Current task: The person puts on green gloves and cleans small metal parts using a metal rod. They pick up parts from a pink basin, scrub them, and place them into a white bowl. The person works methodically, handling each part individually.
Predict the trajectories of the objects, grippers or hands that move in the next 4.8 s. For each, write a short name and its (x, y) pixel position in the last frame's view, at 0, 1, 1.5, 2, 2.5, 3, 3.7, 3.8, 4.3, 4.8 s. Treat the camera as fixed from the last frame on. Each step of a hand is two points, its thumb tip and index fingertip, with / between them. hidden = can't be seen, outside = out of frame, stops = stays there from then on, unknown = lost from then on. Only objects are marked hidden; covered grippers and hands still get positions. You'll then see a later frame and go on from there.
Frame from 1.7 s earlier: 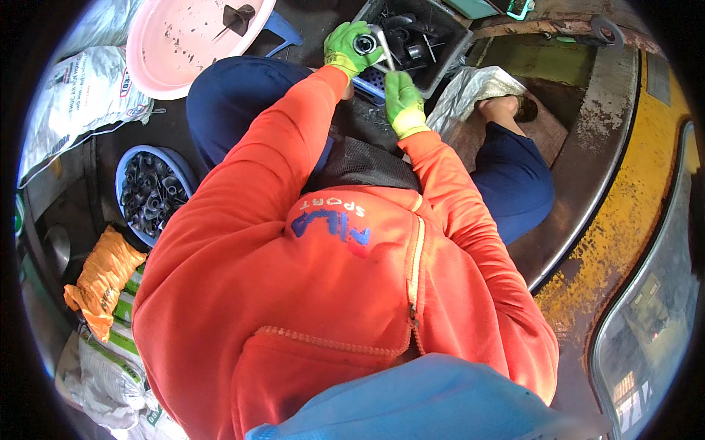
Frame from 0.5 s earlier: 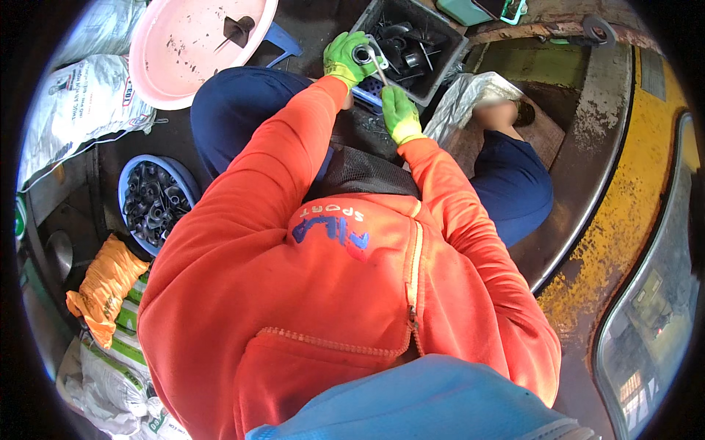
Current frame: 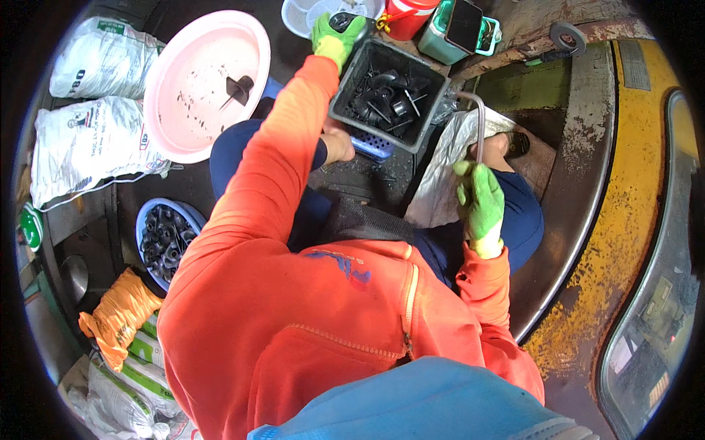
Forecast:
L-shaped metal rod: (480, 134) (474, 130) (420, 120) (398, 102) (372, 115) (370, 106) (369, 130) (371, 119) (367, 127) (367, 128)
black flanged metal part: hidden hidden (407, 89) (357, 101) (353, 106) stops
left hand: (363, 23)/(328, 12) (376, 99)/(374, 94) (392, 113)/(403, 104) (367, 112)/(358, 86) (364, 115)/(357, 92) stops
right hand: (477, 164)/(457, 166) (474, 158)/(455, 156) (430, 114)/(419, 120) (391, 125)/(388, 125) (375, 140)/(377, 138) (378, 139)/(376, 136) (379, 146)/(383, 151) stops

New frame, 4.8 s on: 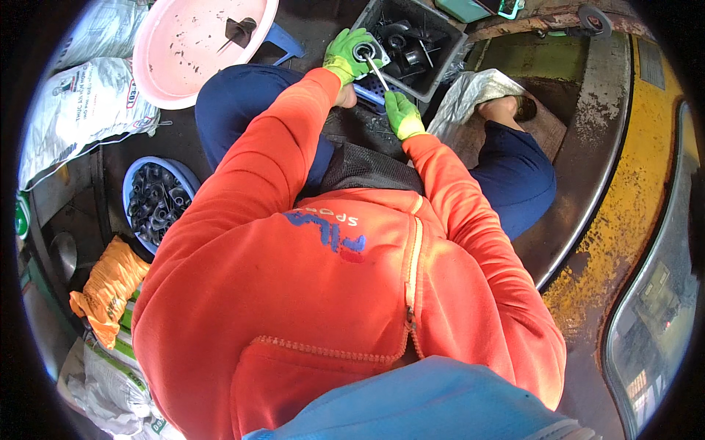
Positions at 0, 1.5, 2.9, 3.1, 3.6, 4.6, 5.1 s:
L-shaped metal rod: (378, 74) (485, 98) (462, 74) (439, 67) (373, 77) hidden hidden
black flanged metal part: (366, 53) outside hidden hidden hidden hidden hidden
black flanged metal part: hidden hidden (389, 57) (383, 35) (361, 41) hidden hidden
left hand: (375, 63)/(371, 38) outside (400, 21)/(391, 7) (366, 29)/(372, 28) (357, 59)/(351, 32) (291, 41)/(320, 31) (333, 67)/(316, 44)
right hand: (387, 91)/(387, 95) (486, 119)/(468, 125) (461, 102)/(440, 113) (439, 94)/(424, 104) (383, 94)/(383, 102) (358, 37)/(354, 38) (395, 54)/(390, 48)

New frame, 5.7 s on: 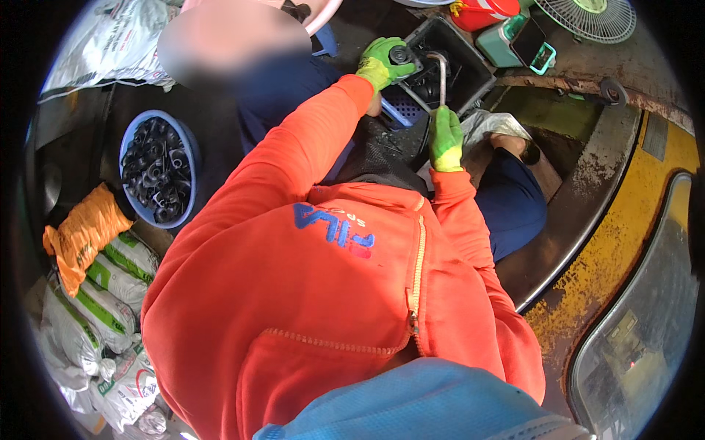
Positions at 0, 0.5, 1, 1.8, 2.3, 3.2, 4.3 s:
L-shaped metal rod: (443, 81) (436, 78) (416, 69) (412, 84) stops
right hand: (443, 109)/(432, 115) (425, 106)/(423, 105) (417, 100)/(414, 102) (417, 107)/(416, 112) (412, 110)/(411, 117) stops

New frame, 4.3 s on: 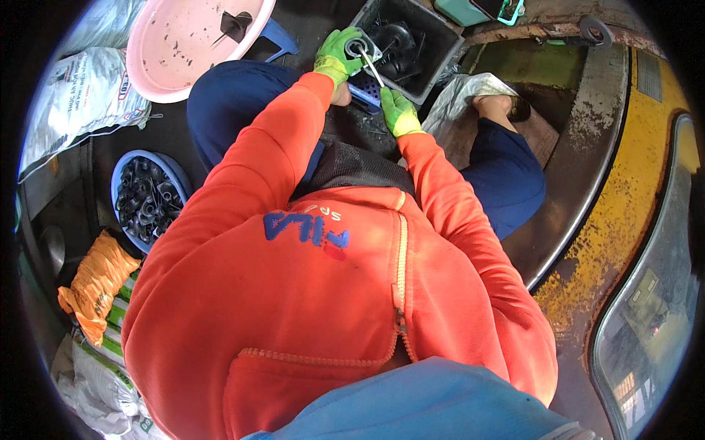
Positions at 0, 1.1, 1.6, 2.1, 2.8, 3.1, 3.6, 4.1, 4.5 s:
L-shaped metal rod: (373, 69) (374, 65) (521, 81) (510, 82) (379, 61) (366, 64) (395, 49) (373, 55) (390, 50)
left hand: (366, 59)/(360, 37) (365, 60)/(358, 34) outside (392, 39)/(377, 29) (338, 46)/(339, 51) (346, 57)/(334, 28) (368, 60)/(360, 35) stops
right hand: (383, 91)/(383, 98) (387, 83)/(386, 89) (508, 114)/(489, 114) (498, 113)/(478, 109) (390, 86)/(386, 89) (377, 87)/(378, 95) (387, 84)/(385, 84) stops

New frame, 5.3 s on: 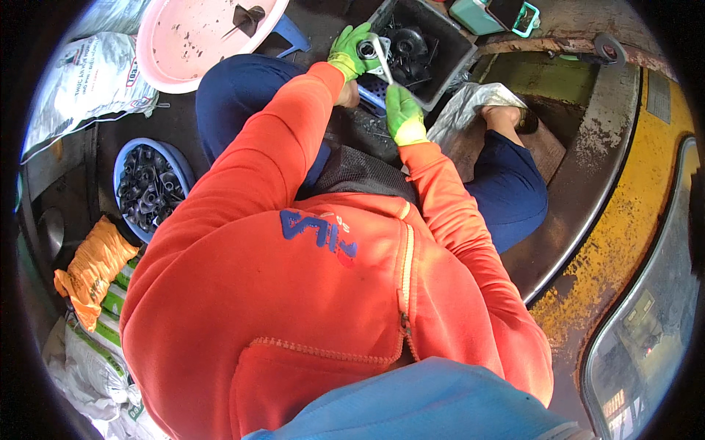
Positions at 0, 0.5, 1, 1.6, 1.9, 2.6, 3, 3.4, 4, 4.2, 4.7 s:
L-shaped metal rod: (384, 64) (381, 77) (393, 60) (461, 62) (500, 102) (461, 89) (436, 69) (387, 63) (386, 73) (419, 63) (388, 66)
black flanged metal part: (369, 49) (370, 52) (369, 51) (379, 14) hidden hidden hidden hidden hidden hidden hidden
black flanged metal part: hidden hidden hidden hidden hidden (412, 41) (392, 42) (370, 51) stops
left hand: (378, 64)/(373, 36) (379, 63)/(375, 38) (379, 66)/(376, 37) (391, 28)/(380, 3) outside (398, 53)/(413, 44) (393, 47)/(388, 29) (378, 66)/(371, 34) stops
right hand: (390, 91)/(389, 97) (390, 100)/(389, 107) (388, 94)/(385, 98) (457, 110)/(441, 118) (488, 133)/(471, 141) (456, 120)/(438, 134) (429, 101)/(420, 106) (394, 94)/(388, 102) (388, 100)/(387, 104) (395, 97)/(388, 100) (390, 96)/(383, 103)

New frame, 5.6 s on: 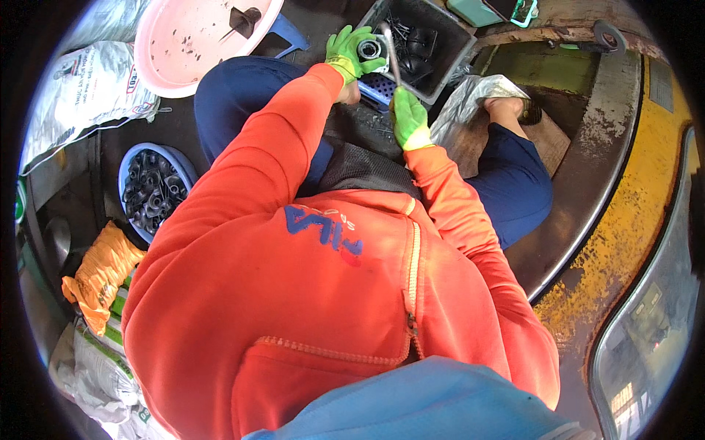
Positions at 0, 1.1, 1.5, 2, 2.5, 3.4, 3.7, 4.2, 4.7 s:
L-shaped metal rod: (393, 58) (384, 68) (390, 66) (406, 48) (523, 100) (385, 65) (380, 64) (379, 58) (378, 65)
left hand: (376, 66)/(372, 36) (377, 64)/(372, 36) (376, 65)/(371, 36) (380, 52)/(367, 26) outside (349, 44)/(347, 55) (362, 63)/(360, 28) (377, 57)/(371, 35) (378, 57)/(370, 31)
right hand: (397, 96)/(389, 105) (391, 95)/(386, 102) (395, 92)/(389, 100) (415, 88)/(405, 104) (506, 131)/(486, 132) (398, 94)/(395, 95) (389, 86)/(389, 97) (389, 84)/(388, 89) (392, 85)/(390, 90)

